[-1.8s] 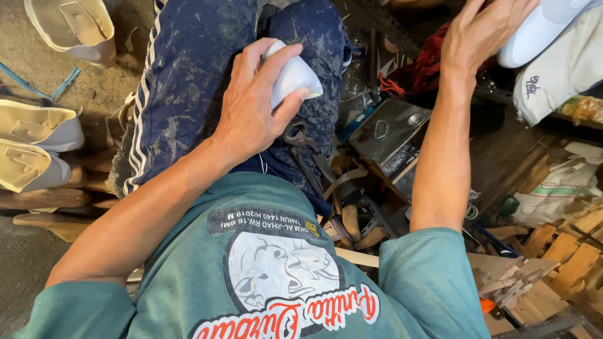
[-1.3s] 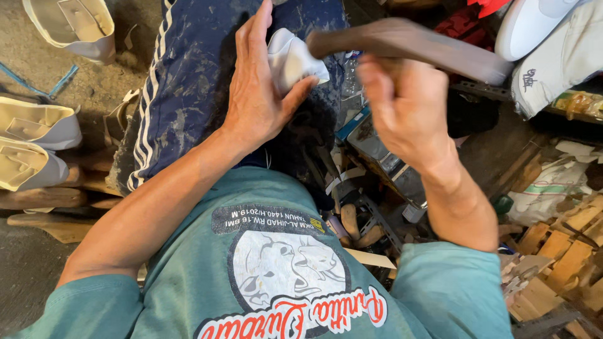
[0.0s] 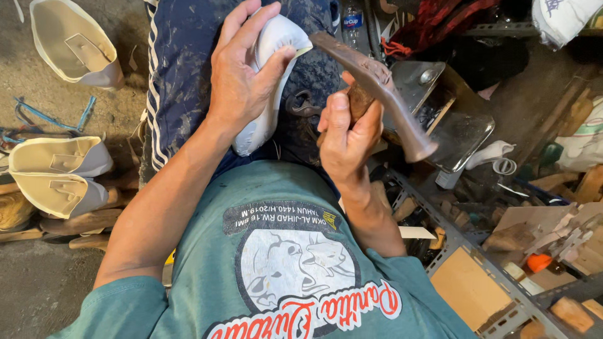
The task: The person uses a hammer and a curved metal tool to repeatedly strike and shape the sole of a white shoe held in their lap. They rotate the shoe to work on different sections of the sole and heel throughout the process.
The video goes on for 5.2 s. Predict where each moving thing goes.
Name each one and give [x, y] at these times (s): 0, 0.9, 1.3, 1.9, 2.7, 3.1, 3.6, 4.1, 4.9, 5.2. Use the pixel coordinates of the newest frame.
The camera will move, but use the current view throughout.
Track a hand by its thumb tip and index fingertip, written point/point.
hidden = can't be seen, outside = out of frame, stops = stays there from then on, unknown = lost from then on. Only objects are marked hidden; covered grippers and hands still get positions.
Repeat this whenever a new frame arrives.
white strapped shoe: [269, 85] [262, 84] [261, 87] [258, 85] [256, 85] [260, 51] [259, 67] [259, 69] [258, 66] [261, 64]
wooden-handled cobbler's hammer: [367, 89] [351, 78] [327, 90] [323, 69] [318, 65] [399, 76] [496, 135] [370, 72] [361, 76] [359, 77]
left hand: [292, 49]/[276, 10] [284, 45]/[270, 9] [285, 47]/[271, 8] [275, 44]/[266, 5] [273, 43]/[264, 5] [322, 76]/[279, 6] [291, 78]/[256, 21] [294, 82]/[260, 30] [287, 79]/[259, 26] [293, 75]/[261, 25]
right hand: [343, 97]/[345, 78] [325, 86]/[324, 73] [298, 92]/[302, 79] [302, 84]/[308, 65] [297, 87]/[301, 76] [383, 89]/[383, 73] [486, 189]/[438, 151] [344, 76]/[348, 55] [344, 73]/[345, 102] [335, 82]/[340, 85]

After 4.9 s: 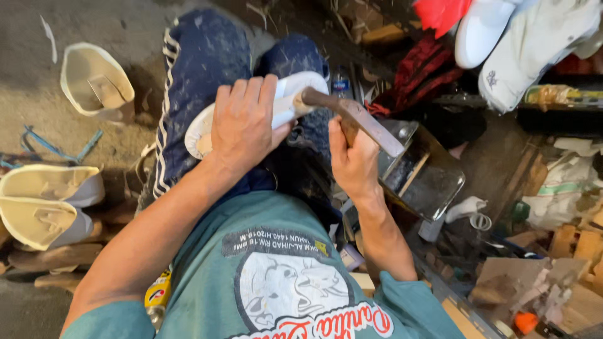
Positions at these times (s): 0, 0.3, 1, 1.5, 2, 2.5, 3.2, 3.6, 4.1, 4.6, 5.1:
white strapped shoe: [269, 108] [271, 107] [265, 112] [268, 110] [285, 97] [295, 99] [304, 88] [300, 88] [301, 84] [300, 74] [273, 107]
wooden-handled cobbler's hammer: [351, 118] [349, 120] [402, 129] [343, 128] [382, 134] [396, 118] [417, 96] [399, 109] [422, 87] [402, 92] [369, 101]
left hand: [290, 120]/[273, 79] [295, 117]/[275, 79] [295, 123]/[274, 81] [296, 122]/[277, 79] [328, 111]/[293, 73] [317, 109]/[298, 84] [328, 107]/[311, 50] [314, 112]/[300, 48] [321, 101]/[294, 42] [318, 89]/[289, 33] [287, 89]/[275, 45]
right hand: [339, 115]/[339, 138] [331, 122]/[334, 126] [376, 127]/[376, 127] [323, 126]/[321, 112] [367, 140]/[368, 131] [375, 122]/[373, 112] [400, 102]/[396, 107] [375, 115]/[375, 107] [403, 94]/[396, 99] [383, 96]/[377, 102] [345, 107]/[340, 106]

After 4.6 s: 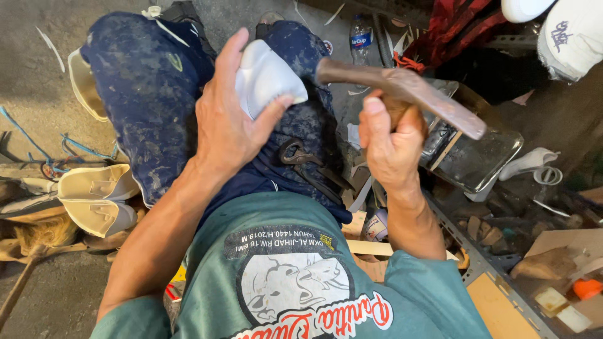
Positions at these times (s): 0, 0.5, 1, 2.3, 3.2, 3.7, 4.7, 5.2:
white strapped shoe: [264, 85] [238, 131] [230, 138] [201, 169] [237, 134] [231, 135] [241, 163] [228, 146]
wooden-handled cobbler's hammer: [400, 94] [338, 130] outside [482, 18] [440, 15] stops
left hand: [291, 99]/[240, 36] [248, 110]/[227, 54] [233, 141]/[211, 80] [180, 128]/[151, 95] [232, 136]/[213, 78] [224, 133]/[202, 75] [243, 89]/[221, 81] [200, 124]/[197, 67]
right hand: [375, 101]/[371, 103] [313, 136]/[315, 125] outside [460, 17]/[453, 19] [264, 96]/[258, 68] [247, 84]/[245, 71] [278, 111]/[269, 91] [276, 118]/[267, 99]

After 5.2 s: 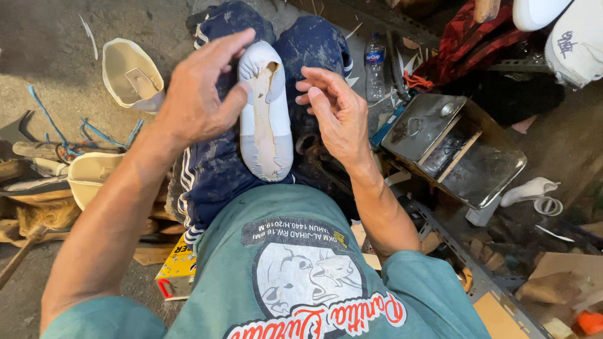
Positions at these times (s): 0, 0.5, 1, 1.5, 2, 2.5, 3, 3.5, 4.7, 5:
white strapped shoe: [265, 111] [263, 118] [257, 140] [197, 88] [212, 85] [211, 75] [184, 76] [209, 104] [216, 97] [209, 101]
dark metal pincers: [317, 155] [326, 159] [334, 161] [345, 143] [245, 142] [283, 110] [241, 138] [269, 165] [267, 159] [265, 158]
left hand: [243, 87]/[250, 33] [274, 108]/[264, 49] [272, 167]/[234, 101] [185, 130]/[148, 26] [159, 25]/outside [132, 2]/[146, 5] outside/[143, 20] [152, 38]/[212, 29] [173, 36]/[206, 54] [213, 128]/[180, 75]
right hand: [313, 88]/[305, 72] [295, 78]/[281, 61] [340, 171]/[349, 155] [326, 160]/[323, 149] [250, 176]/[227, 156] [269, 144]/[273, 121] [251, 172]/[230, 148] [284, 197]/[254, 185] [272, 179]/[258, 168] [273, 175]/[264, 160]

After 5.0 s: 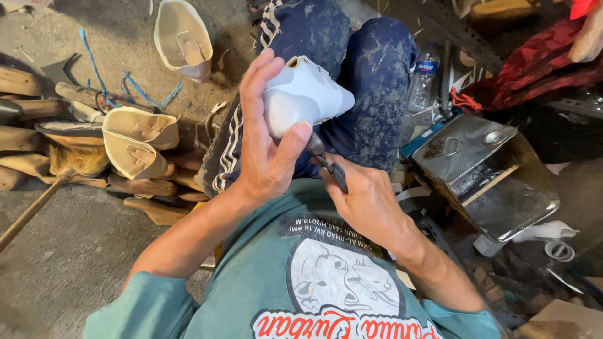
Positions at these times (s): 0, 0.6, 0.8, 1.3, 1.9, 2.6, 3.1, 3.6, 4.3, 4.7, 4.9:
white strapped shoe: [303, 98] [308, 88] [312, 90] [305, 90] [310, 95] [311, 102] [310, 112] [315, 105] [308, 105] [337, 100] [338, 99]
dark metal pincers: [323, 158] [312, 146] [305, 130] [321, 133] [331, 142] [316, 140] [314, 153] [301, 144] [313, 162] [370, 150] [313, 159]
left hand: [303, 127]/[278, 65] [255, 79]/[256, 39] [270, 90]/[271, 46] [277, 107]/[277, 55] [295, 125]/[298, 78] [285, 122]/[289, 88] [297, 142]/[297, 102] [275, 124]/[265, 94] [284, 125]/[272, 81] [296, 98]/[297, 72] [303, 107]/[305, 81]
right hand: [327, 176]/[321, 159] [318, 167]/[311, 160] [315, 156]/[297, 151] [334, 155]/[326, 137] [342, 158]/[342, 136] [325, 158]/[323, 150] [324, 170]/[326, 160] [307, 163]/[309, 167] [321, 182]/[328, 178] [359, 174]/[346, 164] [325, 183]/[310, 166]

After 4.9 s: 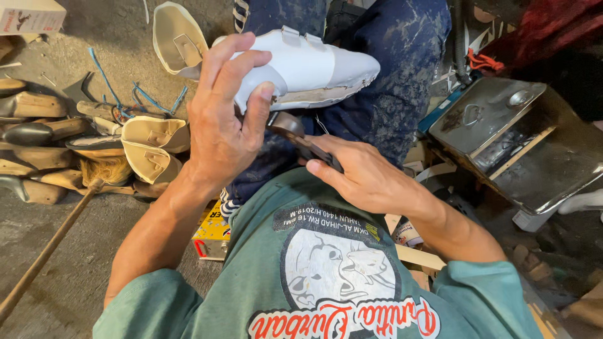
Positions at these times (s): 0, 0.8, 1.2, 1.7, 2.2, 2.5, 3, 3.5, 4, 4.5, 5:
white strapped shoe: [301, 70] [301, 70] [299, 68] [285, 77] [291, 85] [291, 82] [346, 69] [317, 64] [296, 70] [316, 67] [320, 65]
wooden-handled cobbler's hammer: outside outside outside outside outside outside [470, 35] [375, 88] [350, 77] [352, 97] [346, 76]
dark metal pincers: [301, 141] [302, 142] [306, 128] [303, 137] [295, 135] [344, 168] [359, 155] stops
left hand: [264, 84]/[265, 56] [265, 88]/[270, 61] [264, 91]/[266, 62] [266, 107]/[264, 76] [265, 113]/[265, 83] [259, 101]/[249, 74] [310, 83]/[306, 56] [301, 92]/[298, 59] [289, 95]/[280, 60] [297, 88]/[290, 55] [299, 87]/[293, 53]
right hand: [310, 164]/[295, 148] [310, 161]/[291, 136] [314, 147]/[305, 132] [306, 157]/[299, 132] [300, 152]/[292, 146] [341, 191]/[350, 166] outside [363, 106]/[366, 85] [341, 97]/[347, 80] [344, 105]/[361, 95] [341, 93]/[346, 78]

